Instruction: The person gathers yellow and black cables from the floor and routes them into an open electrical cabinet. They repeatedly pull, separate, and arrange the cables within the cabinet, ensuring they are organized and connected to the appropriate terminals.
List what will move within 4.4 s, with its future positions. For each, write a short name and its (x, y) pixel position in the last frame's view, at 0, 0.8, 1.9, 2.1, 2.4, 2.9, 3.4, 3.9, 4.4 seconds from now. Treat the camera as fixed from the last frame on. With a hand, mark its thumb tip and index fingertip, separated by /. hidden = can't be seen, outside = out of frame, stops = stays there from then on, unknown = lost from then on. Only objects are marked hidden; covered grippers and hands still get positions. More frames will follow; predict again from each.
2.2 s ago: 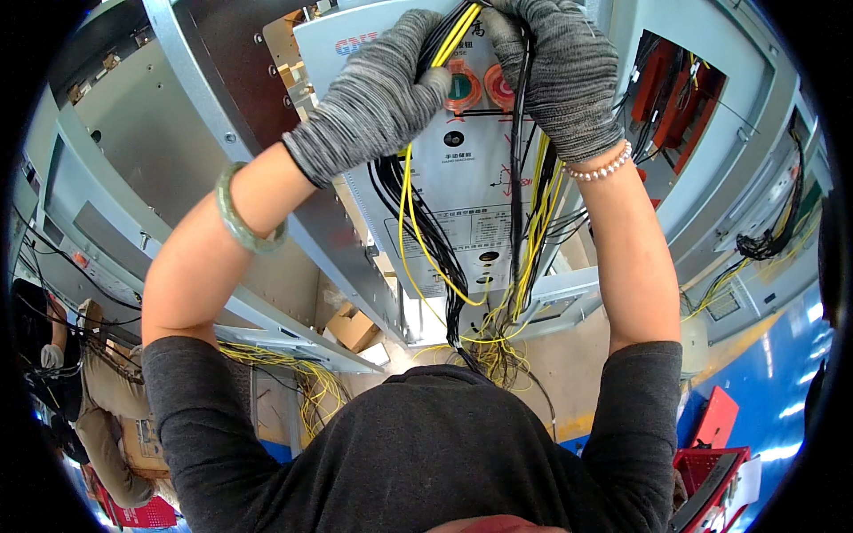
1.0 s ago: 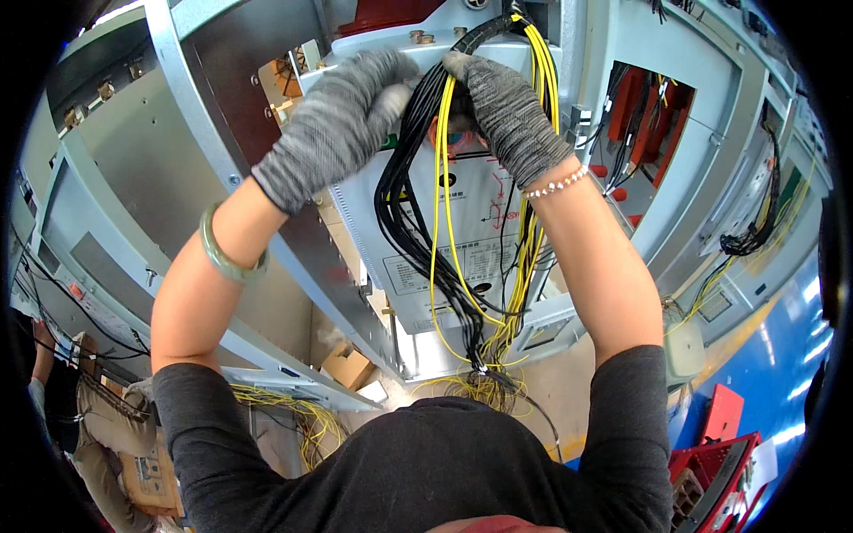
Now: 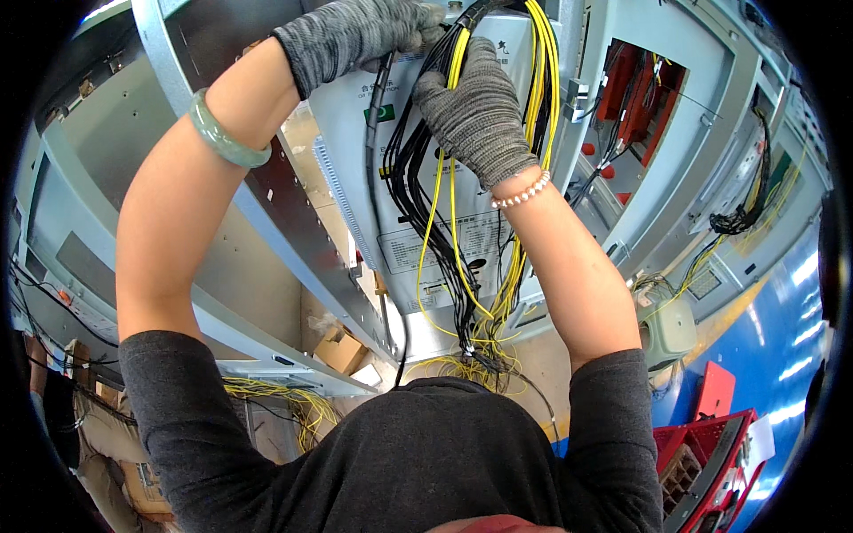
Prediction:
black and yellow cable bundle: (450, 53) (458, 73) (439, 34) (442, 27) (433, 52) (433, 42) (426, 37) (443, 45) (442, 41)
black spiral cable wrap: (373, 133) (523, 152) (394, 175) (458, 157) (454, 148) (418, 161) (456, 18) (323, 197) (455, 162)
left hand: (433, 35)/(415, 39) (469, 83)/(460, 51) (443, 46)/(430, 37) (450, 33)/(460, 7) (449, 47)/(431, 85) (435, 60)/(415, 43) (421, 40)/(427, 24) (435, 63)/(429, 53) (454, 59)/(456, 43)
right hand: (428, 77)/(455, 59) (493, 41)/(500, 38) (455, 62)/(456, 57) (463, 29)/outside (462, 44)/(450, 18) (447, 47)/(435, 24) (446, 42)/(435, 8) (471, 34)/(450, 4) (473, 30)/outside

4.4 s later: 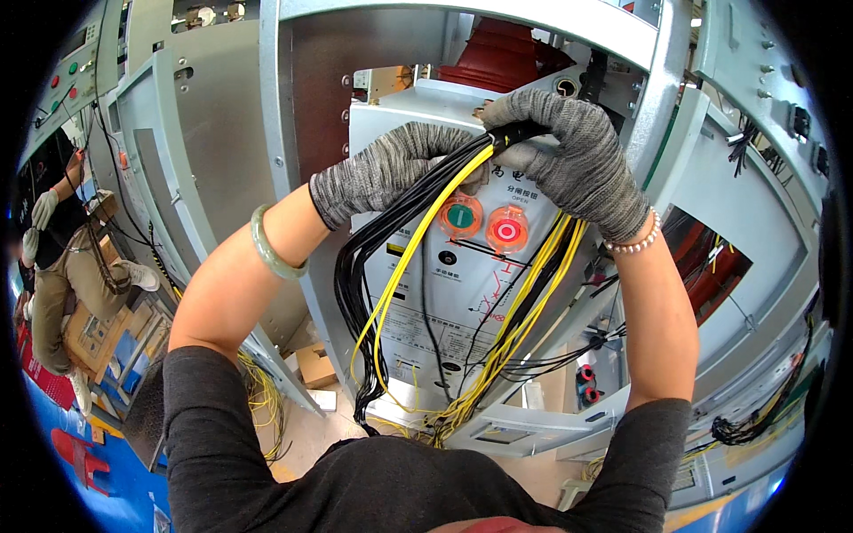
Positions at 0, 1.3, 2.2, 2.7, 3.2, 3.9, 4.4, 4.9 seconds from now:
black and yellow cable bundle: (469, 153) (445, 188) (453, 179) (463, 148) (472, 137) (448, 145) (383, 186) (435, 148)
black spiral cable wrap: (425, 273) (446, 274) (425, 255) (407, 231) (432, 246) (525, 283) (404, 264) (324, 236)
left hand: (467, 177)/(490, 159) (430, 185)/(453, 236) (401, 262)/(412, 251) (449, 174)/(463, 147) (453, 146)/(493, 118) (455, 150)/(475, 144) (479, 143)/(473, 135) (447, 158)/(476, 136)
right hand: (506, 152)/(494, 113) (492, 165)/(469, 135) (494, 169)/(477, 138) (489, 155)/(479, 126) (483, 158)/(495, 121) (491, 192)/(478, 161) (508, 141)/(507, 117) (496, 147)/(500, 120)

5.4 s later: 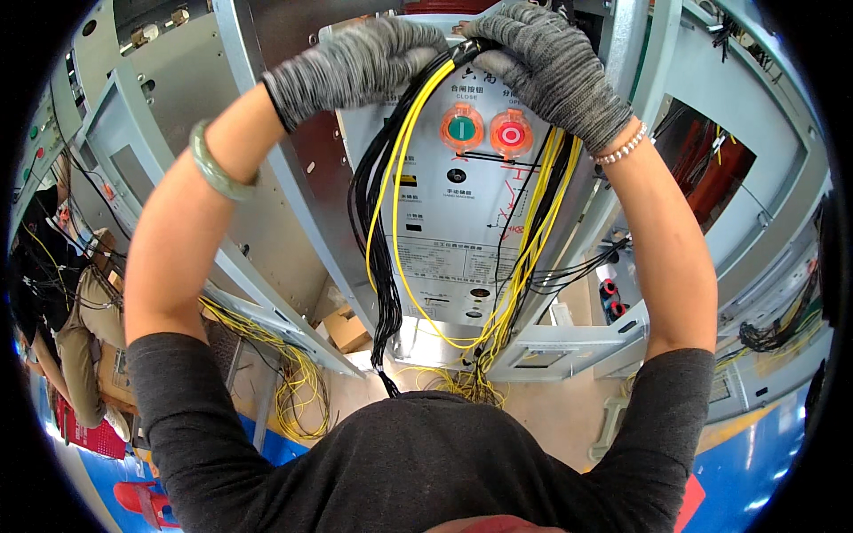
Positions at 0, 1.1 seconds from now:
black and yellow cable bundle: (433, 71) (429, 100)
black spiral cable wrap: (464, 51) (488, 199)
left hand: (439, 63)/(443, 56) (453, 73)/(454, 90)
right hand: (491, 60)/(483, 28) (447, 85)/(471, 78)

